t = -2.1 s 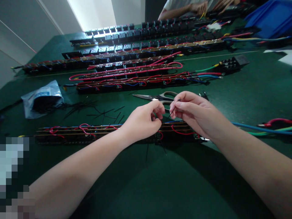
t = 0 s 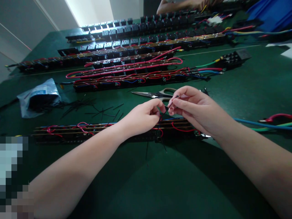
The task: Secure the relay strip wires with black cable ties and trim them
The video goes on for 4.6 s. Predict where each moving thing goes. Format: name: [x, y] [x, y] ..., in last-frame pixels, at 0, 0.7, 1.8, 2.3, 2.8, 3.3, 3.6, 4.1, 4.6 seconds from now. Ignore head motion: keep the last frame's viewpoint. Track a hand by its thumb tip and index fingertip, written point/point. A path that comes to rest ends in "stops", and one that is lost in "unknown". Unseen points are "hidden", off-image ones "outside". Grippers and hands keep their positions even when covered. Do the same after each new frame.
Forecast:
long black relay strip with red wires: [127, 133] [127, 133] [120, 134] [124, 134] [135, 133] [133, 131] [135, 132] stops
black cable tie: [169, 107] [169, 108] [183, 105] [190, 112] [207, 116] [206, 111] hidden hidden hidden
left hand: [155, 119]/[164, 114] [154, 121]/[164, 113] [159, 120]/[163, 120] [160, 117]/[163, 120] [196, 118]/[191, 116] [195, 134]/[191, 116] [200, 137]/[194, 117] [197, 139]/[194, 119] [194, 140]/[197, 118]
right hand: [170, 102]/[175, 99] [168, 102]/[174, 100] [194, 85]/[202, 84] [209, 103]/[213, 104] [222, 104]/[223, 104] [223, 101]/[227, 103] [227, 99]/[230, 101] [231, 98]/[232, 100] [228, 99]/[228, 101]

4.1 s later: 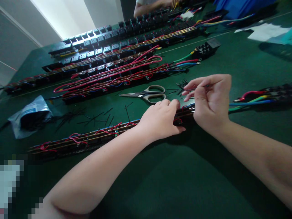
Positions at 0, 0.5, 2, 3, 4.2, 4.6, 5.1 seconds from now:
long black relay strip with red wires: [123, 132] [123, 132] [125, 130] [114, 132] [102, 136] [100, 136] [100, 136]
black cable tie: hidden hidden hidden [174, 104] [152, 122] [149, 121] [149, 119]
left hand: [182, 127]/[177, 109] [179, 128]/[179, 109] [181, 125]/[184, 102] [168, 128]/[166, 103] [153, 124]/[150, 113] [140, 113]/[149, 113] [142, 114]/[150, 115]
right hand: [196, 86]/[197, 87] [194, 87]/[195, 88] [196, 85]/[199, 87] [181, 92]/[185, 91] [158, 127]/[155, 131] [154, 127]/[152, 131] [153, 125]/[151, 127]

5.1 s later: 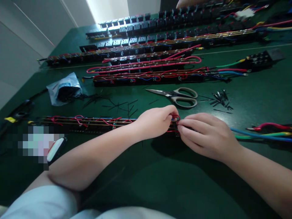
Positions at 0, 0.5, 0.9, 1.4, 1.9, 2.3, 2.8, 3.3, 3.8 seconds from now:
black cable tie: [177, 122] [173, 119] [172, 118] [172, 118] [175, 118] [175, 118] [176, 118] stops
left hand: [170, 115]/[177, 118] [164, 115]/[175, 115] [165, 113]/[174, 114] [167, 116]/[173, 112] [169, 116]/[175, 117] [169, 115]/[174, 118] [171, 115]/[176, 118] [172, 116]/[178, 118] [173, 117]/[178, 120]
right hand: [180, 130]/[178, 131] [176, 121]/[174, 124] [175, 121]/[172, 122] [176, 119]/[173, 120] [177, 117]/[175, 119] [178, 117]/[177, 118] [179, 117]/[177, 119] [182, 116]/[179, 118] [181, 116]/[180, 119]

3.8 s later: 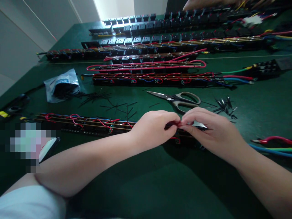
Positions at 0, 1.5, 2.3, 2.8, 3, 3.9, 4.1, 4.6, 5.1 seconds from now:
black cable tie: [178, 125] [176, 119] [174, 118] [173, 119] [173, 119] [175, 118] stops
left hand: [173, 124]/[179, 127] [175, 121]/[175, 123] [171, 117]/[172, 118] [171, 117]/[172, 118] [170, 117]/[172, 118] [108, 105]/[108, 105] [105, 108]/[105, 106] [93, 99]/[96, 97] [98, 99]/[99, 99]
right hand: [182, 123]/[181, 126] [182, 120]/[177, 121] [180, 124]/[176, 124] [180, 125]/[174, 128] stops

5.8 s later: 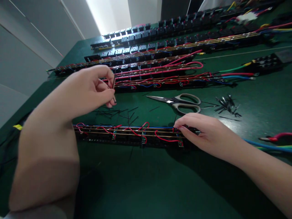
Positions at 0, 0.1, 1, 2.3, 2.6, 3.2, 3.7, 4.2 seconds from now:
black cable tie: [114, 89] [142, 108] [171, 124] [182, 125] [179, 127] [178, 127] [182, 130] [180, 129]
left hand: [112, 92]/[115, 89] [142, 101]/[141, 95] [172, 124]/[174, 108] [171, 137]/[177, 142] [172, 140]/[179, 150] [182, 150]/[181, 146] [182, 137]/[182, 140] [186, 142]/[183, 141]
right hand: [181, 127]/[176, 131] [181, 129]/[175, 131] [181, 130]/[177, 131] [180, 123]/[184, 124] [178, 127]/[183, 129] [180, 127]/[185, 130] [181, 130]/[182, 132] [180, 129]/[182, 129]

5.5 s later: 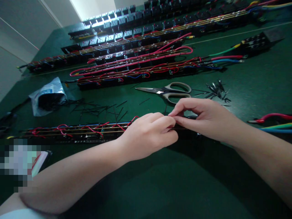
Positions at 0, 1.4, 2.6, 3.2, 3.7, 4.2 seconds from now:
black cable tie: [171, 119] [171, 119] [173, 125] stops
right hand: [169, 119]/[172, 120] [171, 119]/[172, 121] [173, 126]/[173, 125] [172, 127]/[172, 127] stops

